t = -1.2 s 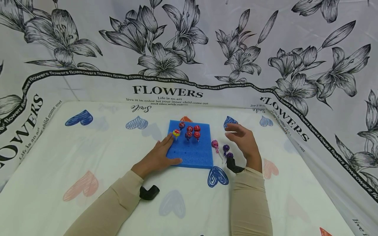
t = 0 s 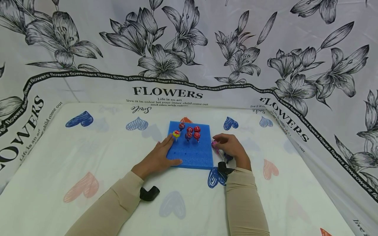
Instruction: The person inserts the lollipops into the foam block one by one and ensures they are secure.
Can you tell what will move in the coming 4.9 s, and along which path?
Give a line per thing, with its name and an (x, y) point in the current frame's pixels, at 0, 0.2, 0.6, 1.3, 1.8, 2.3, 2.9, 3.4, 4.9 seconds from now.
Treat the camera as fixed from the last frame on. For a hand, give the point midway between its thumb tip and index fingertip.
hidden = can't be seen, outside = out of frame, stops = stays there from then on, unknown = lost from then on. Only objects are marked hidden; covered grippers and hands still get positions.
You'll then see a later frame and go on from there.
pink lollipop: (215, 145) (215, 145) (216, 146) (215, 143) (224, 133) (231, 125) (228, 122) (222, 123) (184, 132)
right hand: (210, 142) (210, 142) (211, 140) (210, 143) (220, 131) (226, 124) (224, 123) (218, 122) (179, 131)

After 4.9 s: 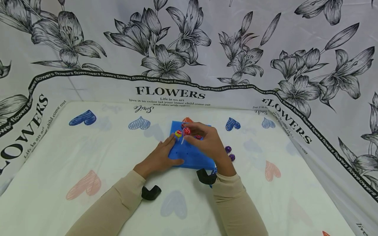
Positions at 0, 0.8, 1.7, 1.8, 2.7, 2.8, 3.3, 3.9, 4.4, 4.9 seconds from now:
pink lollipop: (187, 132) (179, 140) (177, 145) stops
right hand: (182, 131) (173, 140) (170, 147) (170, 147) (185, 136) (188, 134) (214, 127) (240, 124) (238, 128) (231, 136)

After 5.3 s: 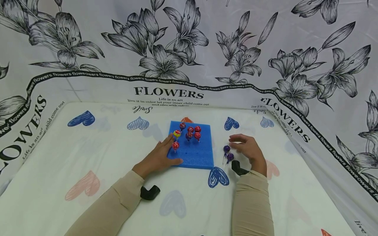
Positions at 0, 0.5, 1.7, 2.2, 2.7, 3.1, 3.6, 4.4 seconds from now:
purple lollipop: (226, 149) (226, 149) (235, 132) (242, 124) (245, 122) (241, 121) (233, 122) (216, 125)
right hand: (226, 141) (223, 147) (232, 131) (239, 123) (242, 121) (239, 121) (231, 121) (213, 125)

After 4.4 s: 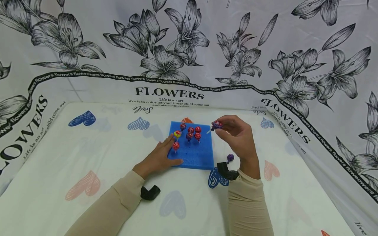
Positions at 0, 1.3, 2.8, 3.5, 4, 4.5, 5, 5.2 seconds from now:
purple lollipop: (217, 125) (192, 140) (189, 148) stops
right hand: (214, 126) (188, 143) (183, 150) (193, 146) (210, 141) (232, 138) (236, 139) (235, 141)

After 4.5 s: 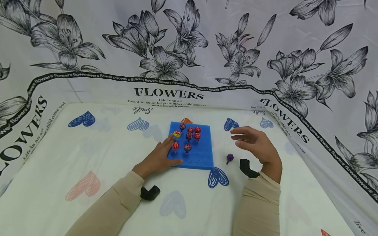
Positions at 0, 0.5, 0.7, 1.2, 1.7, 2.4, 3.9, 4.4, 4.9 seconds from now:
purple lollipop: (230, 158) (230, 158) (230, 158) (230, 158) (230, 157) (241, 137) (267, 123) (266, 124) (259, 128)
right hand: (231, 138) (235, 139) (234, 141) (229, 151) (227, 154) (237, 136) (264, 123) (264, 125) (256, 128)

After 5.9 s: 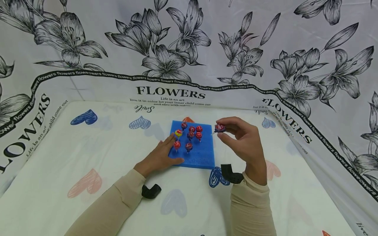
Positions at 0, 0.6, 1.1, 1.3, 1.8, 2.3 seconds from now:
purple lollipop: (220, 128) (208, 135) (204, 139) (202, 140) (201, 143) (201, 146)
right hand: (216, 129) (204, 136) (198, 141) (197, 143) (197, 145) (196, 148)

